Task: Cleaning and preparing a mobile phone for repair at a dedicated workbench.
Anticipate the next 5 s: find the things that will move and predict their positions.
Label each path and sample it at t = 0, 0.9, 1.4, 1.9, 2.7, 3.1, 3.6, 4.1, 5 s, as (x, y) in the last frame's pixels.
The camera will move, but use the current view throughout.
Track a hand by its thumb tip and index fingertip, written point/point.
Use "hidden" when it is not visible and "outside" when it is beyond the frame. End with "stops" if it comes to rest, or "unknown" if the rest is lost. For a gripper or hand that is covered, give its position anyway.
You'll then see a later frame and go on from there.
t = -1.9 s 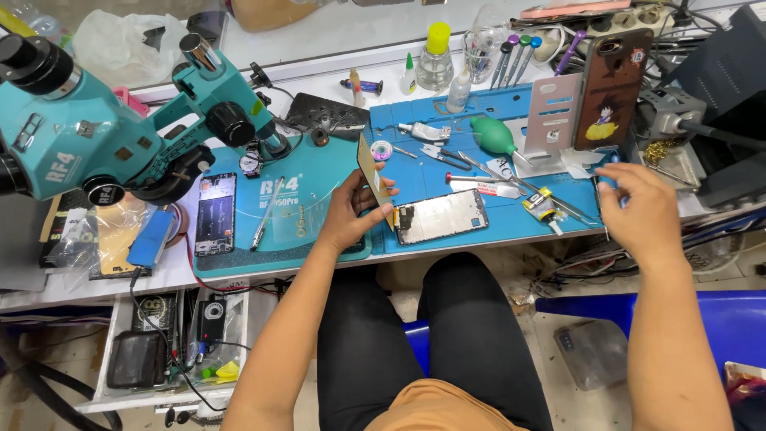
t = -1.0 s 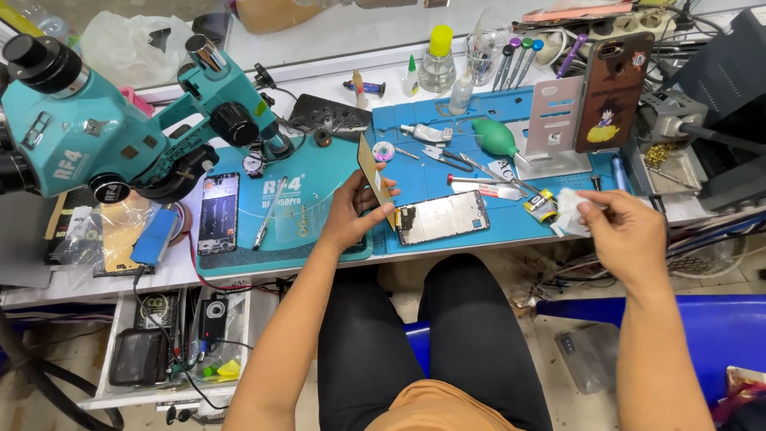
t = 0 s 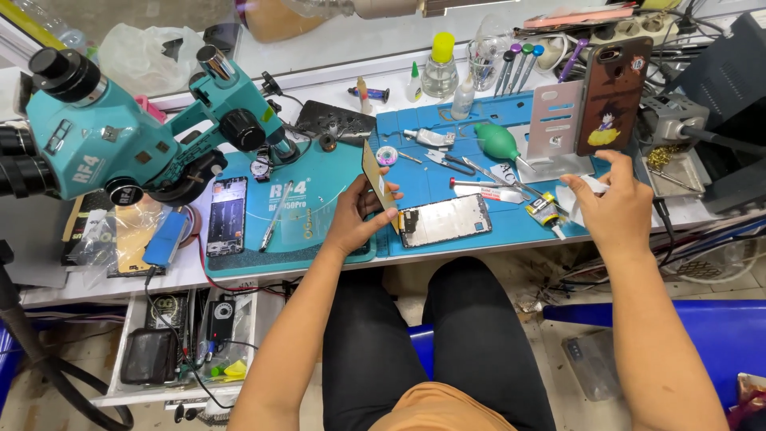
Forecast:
phone display panel (black front, gold back): (379, 182) (380, 184) (374, 177) (379, 185) (395, 182) (400, 179) (403, 188) (406, 198) (413, 221)
crumpled white wipe: (579, 198) (576, 186) (574, 179) stops
clear plastic film with gold print: (306, 225) (306, 225) (306, 225) (306, 225) (307, 236) (308, 241) (314, 235) stops
left hand: (395, 210)/(388, 172) (398, 213)/(388, 173) (402, 216)/(389, 177) (405, 219)/(389, 181) (338, 172)/(355, 165) (360, 193)/(365, 176) (415, 244)/(375, 171) (418, 238)/(379, 174) (422, 237)/(392, 176)
right hand: (567, 179)/(601, 155) (563, 154)/(543, 162) (359, 209)/(353, 133) (366, 206)/(357, 150) (384, 208)/(375, 149) (389, 210)/(381, 150) (406, 217)/(387, 161) (417, 231)/(389, 173) (435, 207)/(420, 205)

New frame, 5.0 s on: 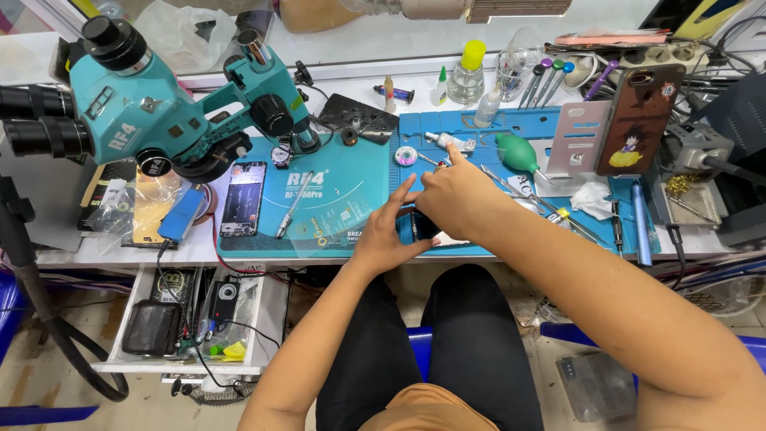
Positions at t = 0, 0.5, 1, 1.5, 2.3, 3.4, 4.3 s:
phone display panel (black front, gold back): (427, 223) (447, 214) (450, 219) stops
left hand: (435, 240)/(412, 176) (420, 254)/(418, 219) (419, 252)/(416, 228) (421, 252)/(413, 228) stops
right hand: (451, 211)/(435, 208) (477, 232)/(456, 211) (481, 239)/(457, 215) (477, 243)/(456, 216) (476, 245)/(456, 219) stops

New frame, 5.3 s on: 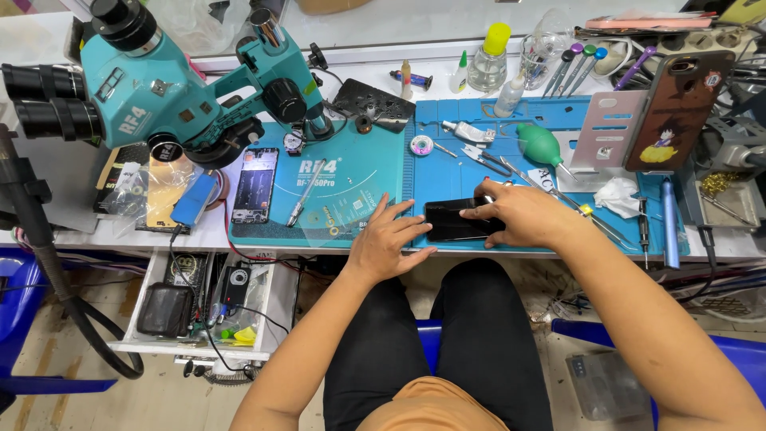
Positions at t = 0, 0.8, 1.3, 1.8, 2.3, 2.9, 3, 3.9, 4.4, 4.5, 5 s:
phone display panel (black front, gold back): (470, 220) (470, 221) (470, 221) (470, 221) (470, 220) (474, 219) (474, 218) (474, 211) (483, 229) (488, 237) (485, 265)
phone body with exposed silver plate: (470, 223) (470, 222) (470, 222) (470, 222) (470, 221) (474, 220) (474, 219) (474, 213) (483, 229) (487, 237) (485, 265)
left hand: (435, 248)/(431, 228) (435, 248)/(430, 229) (434, 248)/(429, 229) (435, 249)/(430, 229) (435, 248)/(430, 229) (436, 249)/(431, 228) (437, 248)/(431, 228) (438, 248)/(432, 227) (449, 251)/(427, 252) (456, 262)/(430, 252) (458, 300)/(463, 257)
right hand: (488, 246)/(467, 218) (489, 245)/(467, 218) (488, 247)/(468, 219) (489, 246)/(467, 218) (489, 246)/(468, 219) (541, 202)/(537, 195) (539, 206)/(535, 199) (502, 207)/(508, 192) (513, 223)/(516, 192) (521, 231)/(521, 200) (511, 245)/(501, 215)

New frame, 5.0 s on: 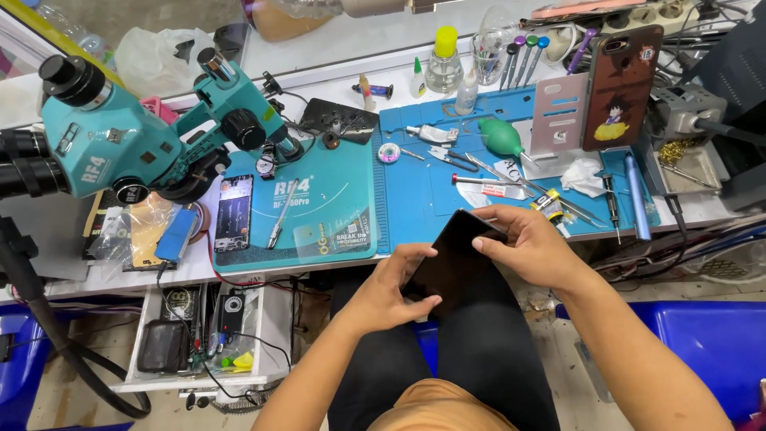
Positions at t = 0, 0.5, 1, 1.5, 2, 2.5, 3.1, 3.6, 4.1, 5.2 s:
phone display panel (black front, gold back): (454, 263) (454, 286) (452, 281) (452, 284) (448, 264) (405, 217) (403, 217) (462, 291) (461, 296) (459, 302)
phone body with exposed silver plate: (454, 263) (454, 286) (452, 281) (452, 284) (448, 264) (405, 217) (403, 217) (462, 291) (461, 296) (459, 302)
left hand: (432, 301)/(430, 258) (450, 326)/(463, 302) (450, 322)/(466, 290) (449, 325)/(467, 292) (462, 307)/(461, 245) (431, 232)/(401, 191) (427, 233)/(396, 191) (470, 331)/(479, 282) (467, 336)/(480, 289) (463, 340)/(485, 296)
right hand: (475, 240)/(463, 212) (467, 258)/(452, 234) (480, 237)/(465, 229) (477, 244)/(467, 232) (492, 213)/(475, 200) (485, 254)/(466, 240) (478, 268)/(461, 253) (505, 241)/(488, 231) (492, 249)/(481, 240) (470, 259)/(462, 257)

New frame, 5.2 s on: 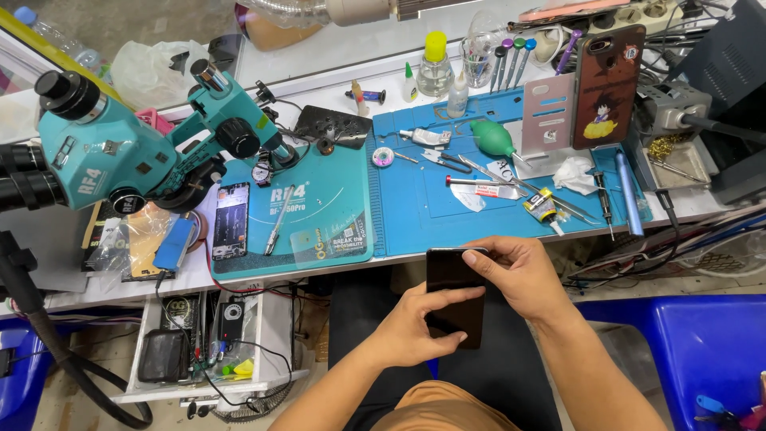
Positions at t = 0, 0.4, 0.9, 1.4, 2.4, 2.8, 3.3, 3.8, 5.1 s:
phone display panel (black front, gold back): (456, 297) (452, 296) (453, 299) (451, 296) (367, 214) (358, 215) (348, 218) (344, 219) (296, 224)
phone body with exposed silver plate: (456, 297) (452, 296) (453, 299) (451, 296) (367, 214) (358, 215) (348, 218) (344, 219) (296, 224)
left hand: (461, 334)/(481, 290) (458, 332)/(478, 286) (459, 337)/(482, 291) (457, 335)/(479, 285) (388, 214)/(355, 183) (380, 209)/(342, 187) (380, 215)/(328, 192) (377, 219)/(320, 196) (328, 214)/(273, 206)
right hand: (466, 253)/(458, 253) (482, 245)/(459, 242) (481, 250)/(464, 247) (478, 245)/(461, 241) (458, 319)/(438, 309) (469, 300)/(442, 294) (431, 274)/(428, 246) (398, 244)/(388, 192) (543, 197)/(558, 180)

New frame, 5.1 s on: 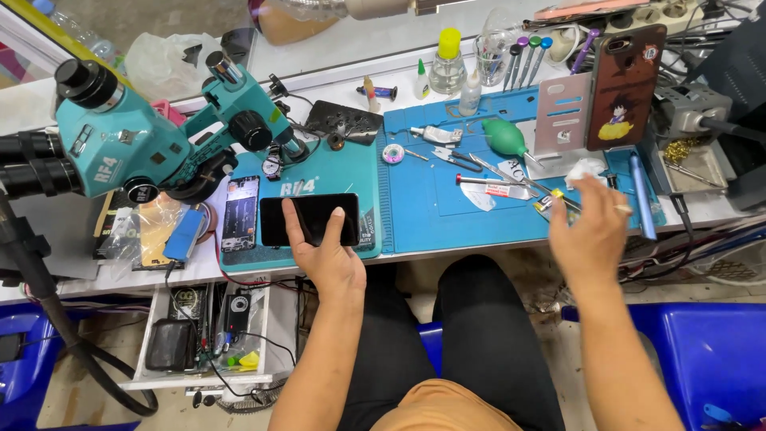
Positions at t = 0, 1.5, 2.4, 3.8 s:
phone display panel (black front, gold back): (309, 220) (291, 228) (305, 232) (306, 228)
phone body with exposed silver plate: (309, 220) (291, 228) (305, 232) (306, 228)
small clear squeeze bottle: (469, 95) (465, 92) (504, 237) (519, 257)
left hand: (341, 211)/(285, 202) (309, 215)/(270, 204) (328, 222)/(280, 209) (330, 217)/(281, 203)
right hand: (558, 200)/(574, 183) (468, 109)/(502, 50) (511, 248)/(537, 168) (525, 266)/(558, 191)

